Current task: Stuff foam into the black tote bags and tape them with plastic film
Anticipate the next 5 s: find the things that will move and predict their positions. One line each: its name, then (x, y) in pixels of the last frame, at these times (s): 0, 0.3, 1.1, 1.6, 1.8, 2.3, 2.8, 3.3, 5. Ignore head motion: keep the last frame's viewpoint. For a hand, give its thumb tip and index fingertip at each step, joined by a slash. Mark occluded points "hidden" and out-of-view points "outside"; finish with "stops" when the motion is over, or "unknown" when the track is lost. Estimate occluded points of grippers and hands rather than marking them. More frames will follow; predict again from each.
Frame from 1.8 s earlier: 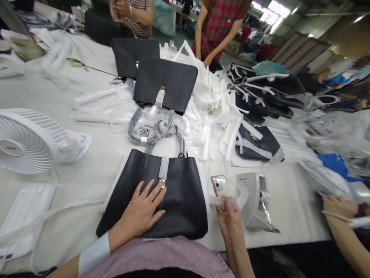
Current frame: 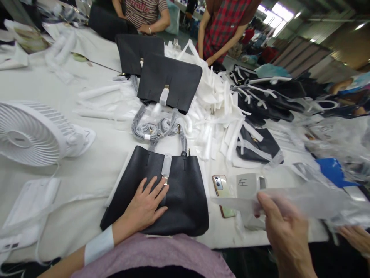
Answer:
translucent plastic film strip: (254, 205) (182, 197) (180, 196) (177, 196) (177, 195) (173, 192) (168, 193) (165, 192) (161, 181)
left hand: (169, 206)/(170, 186) (166, 205)/(169, 185) (135, 191)/(140, 187) (143, 196)/(132, 195) (135, 188)/(133, 191) (127, 188)/(129, 191) (108, 190)/(105, 189) (106, 178)/(111, 179) (139, 193)/(147, 178)
right hand: (259, 190)/(258, 208) (166, 190)/(175, 204) (150, 180)/(154, 192) (145, 199)/(147, 195) (145, 195)/(147, 195) (137, 191)/(133, 188) (132, 191)/(127, 182) (132, 191)/(127, 182) (138, 191)/(136, 190)

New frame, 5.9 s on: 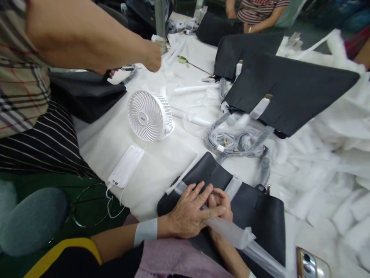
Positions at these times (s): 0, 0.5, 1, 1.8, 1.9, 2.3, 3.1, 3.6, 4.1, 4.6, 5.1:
translucent plastic film strip: (227, 229) (226, 227) (220, 227) (223, 224) (222, 223) (223, 223) (223, 224) (224, 224) (228, 231) (218, 228) (218, 228)
left hand: (208, 219)/(225, 207) (206, 213)/(226, 206) (207, 215)/(225, 207) (217, 232)/(227, 207) (218, 232)/(227, 207) (218, 232)/(226, 205) (217, 232)/(226, 208) (220, 260)/(232, 238) (220, 265)/(235, 247) (218, 266)/(233, 251) (218, 263)/(231, 250)

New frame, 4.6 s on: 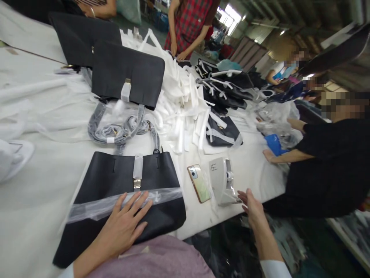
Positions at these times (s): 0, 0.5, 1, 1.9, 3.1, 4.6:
piece of clear tape: hidden (236, 194) (241, 207) (237, 221) (156, 192) hidden
left hand: (150, 221)/(154, 202) (149, 220)/(153, 202) (148, 222)/(153, 202) (148, 220)/(153, 200) (145, 218)/(151, 198) (150, 219)/(153, 193)
right hand: (247, 187)/(239, 191) (237, 191)/(237, 193) (243, 214)/(245, 214) (233, 223)/(235, 229) (155, 190)/(163, 194) (173, 185)/(178, 186)

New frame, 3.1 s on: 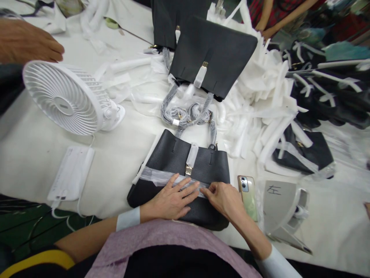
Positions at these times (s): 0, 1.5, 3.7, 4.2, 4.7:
black tote bag with wrapped handles: (184, 179) (184, 179) hidden (226, 188) (218, 190)
translucent plastic film strip: (183, 182) (183, 182) hidden (232, 194) (220, 189)
right hand: (202, 186)/(209, 194) (223, 191)/(224, 193) unknown

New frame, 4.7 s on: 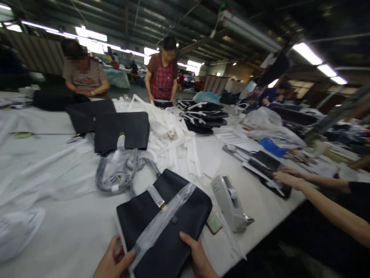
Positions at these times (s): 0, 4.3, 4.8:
black tote bag with wrapped handles: (164, 222) (254, 185) (250, 184)
right hand: (184, 232)/(183, 221) (280, 200)/(271, 188) (274, 195)/(265, 182)

